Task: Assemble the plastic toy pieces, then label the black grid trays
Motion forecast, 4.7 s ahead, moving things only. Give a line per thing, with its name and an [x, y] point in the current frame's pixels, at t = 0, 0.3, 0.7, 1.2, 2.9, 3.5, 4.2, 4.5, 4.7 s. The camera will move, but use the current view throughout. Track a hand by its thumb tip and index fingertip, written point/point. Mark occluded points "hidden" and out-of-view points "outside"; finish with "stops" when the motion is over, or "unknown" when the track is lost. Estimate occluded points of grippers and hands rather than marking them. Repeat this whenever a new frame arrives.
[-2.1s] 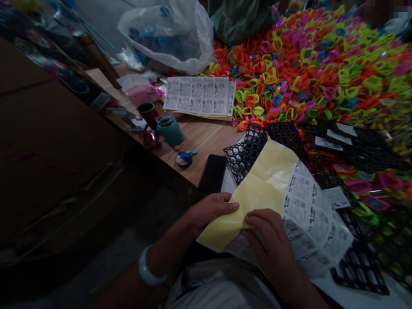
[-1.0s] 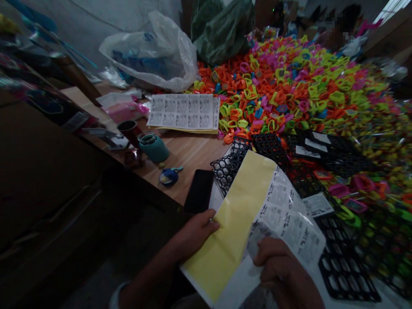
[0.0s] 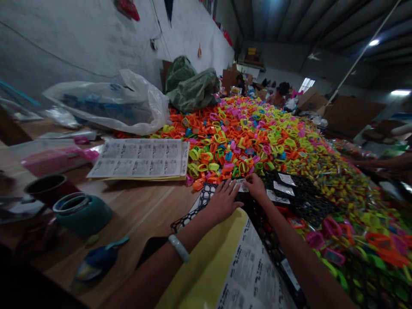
label sheet with yellow backing: [233, 266] [233, 266] [233, 266] outside [308, 308] outside outside hidden outside
left hand: [243, 203]/[240, 187] [243, 210]/[240, 195] [218, 208]/[215, 195] [201, 288]/[198, 249] [216, 242]/[214, 242] [175, 279]/[177, 252] outside outside outside
right hand: [245, 181]/[246, 179] [242, 184]/[246, 175] [243, 196]/[243, 199] [254, 215]/[260, 214] unknown

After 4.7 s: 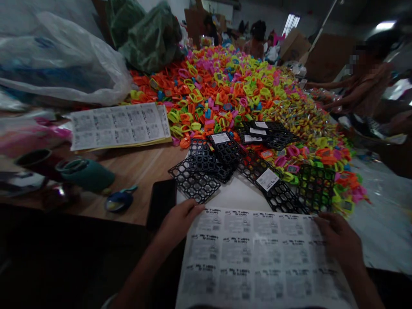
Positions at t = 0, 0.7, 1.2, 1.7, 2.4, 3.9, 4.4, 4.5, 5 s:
label sheet with yellow backing: [261, 257] [268, 240] [264, 234] [267, 232] [267, 230] [248, 227] [248, 227] [248, 227] [252, 233]
white printed label: hidden [216, 214] [209, 214] [210, 215] [210, 216] [192, 186] [201, 185] stops
left hand: [203, 205]/[199, 217] [207, 208]/[210, 212] [207, 206]/[210, 213] [208, 206]/[211, 215] [211, 207]/[211, 216] [186, 206]/[187, 196] [212, 204]/[209, 186] [215, 205]/[211, 187] [217, 208]/[218, 208]
right hand: [318, 218]/[320, 216] [220, 209]/[215, 202] [215, 215]/[207, 205] [218, 217]/[209, 208] [217, 219]/[209, 211] [207, 190]/[209, 186] [209, 191]/[213, 186] [217, 187]/[221, 181] [225, 213]/[221, 207]

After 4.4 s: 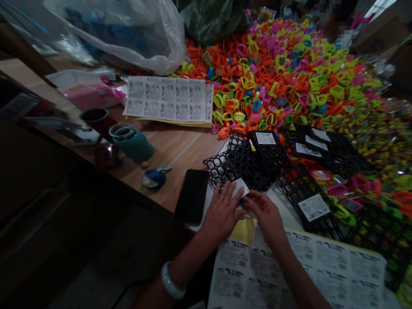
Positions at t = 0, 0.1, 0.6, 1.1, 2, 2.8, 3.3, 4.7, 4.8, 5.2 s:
label sheet with yellow backing: [296, 270] [296, 270] [301, 283] [306, 295] [302, 298] [297, 290] [294, 261] [296, 242] stops
white printed label: hidden hidden [265, 243] [262, 248] [267, 247] [265, 244] [286, 188] [236, 156] stops
left hand: [244, 212]/[244, 190] [247, 215]/[248, 192] [252, 222]/[251, 221] [250, 219]/[247, 227] [254, 222]/[253, 233] [252, 221]/[249, 229] [241, 216]/[241, 219] [245, 180]/[245, 160] [244, 180]/[239, 158] [235, 157]/[224, 148]
right hand: [248, 199]/[249, 192] [257, 198]/[260, 189] [257, 229]/[255, 221] [264, 241]/[257, 227] [265, 240]/[256, 235] [268, 237]/[261, 237] [290, 178]/[288, 179] [245, 158]/[237, 146] [245, 173]/[238, 159] [262, 151]/[275, 141]

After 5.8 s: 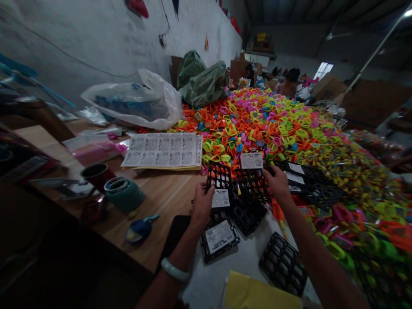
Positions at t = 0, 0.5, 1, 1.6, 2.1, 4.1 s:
white printed label: [252, 160] [198, 161] [179, 172] stops
black grid tray: [255, 178] [203, 175] [187, 181] stops
black grid tray: [219, 185] [205, 184] [189, 187] hidden hidden hidden
black grid tray: [310, 187] [310, 187] [310, 187] [310, 187] [310, 187] [269, 195]
black grid tray: hidden [248, 179] [251, 180] [253, 183] [261, 195] [255, 185]
left hand: [215, 184]/[211, 184] [200, 173]/[195, 170] [196, 187]/[188, 179] [215, 231]/[212, 215] [230, 243]/[224, 218] unknown
right hand: [260, 170]/[261, 169] [237, 180]/[236, 175] [247, 193]/[262, 179] [267, 185]/[264, 180] [237, 188]/[239, 185] [264, 181]/[261, 162]

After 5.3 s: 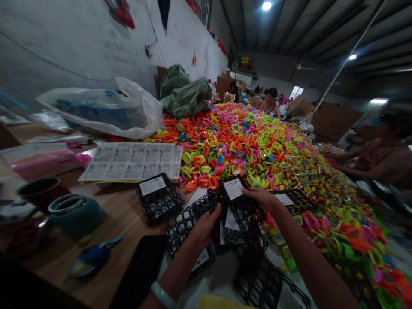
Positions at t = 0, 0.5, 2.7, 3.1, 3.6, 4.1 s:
black grid tray: [188, 240] [188, 240] [188, 249] [186, 252] [185, 274] [183, 264]
black grid tray: [241, 204] [260, 199] [158, 190] stops
black grid tray: [294, 202] [294, 202] hidden [236, 196] [198, 242] [192, 244]
left hand: [222, 204]/[228, 206] [223, 210]/[225, 204] [175, 246]/[171, 237] [179, 251]/[174, 238] [166, 252]/[175, 240] [180, 286]/[180, 267]
right hand: [243, 190]/[241, 193] [259, 181]/[253, 187] unknown

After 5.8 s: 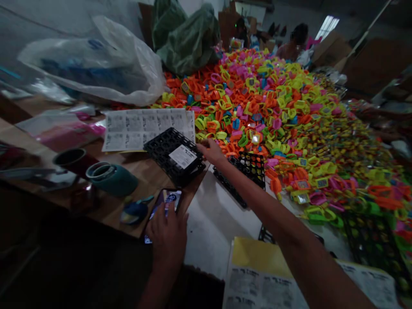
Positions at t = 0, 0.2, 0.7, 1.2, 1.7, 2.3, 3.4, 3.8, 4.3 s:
label sheet with yellow backing: [293, 282] [293, 282] outside outside [293, 300] [248, 273] [308, 280] outside outside
black grid tray: [290, 243] [290, 243] [290, 243] [298, 247] [292, 185] [175, 148] stops
black grid tray: hidden hidden hidden hidden hidden hidden outside [327, 207] [305, 221]
left hand: [185, 215]/[174, 204] [217, 234]/[211, 219] [240, 234]/[236, 227] [273, 264]/[277, 264] [247, 235]/[250, 236] [242, 235]/[247, 234] [245, 227]/[241, 225] [249, 240]/[249, 242] [257, 248]/[257, 253]

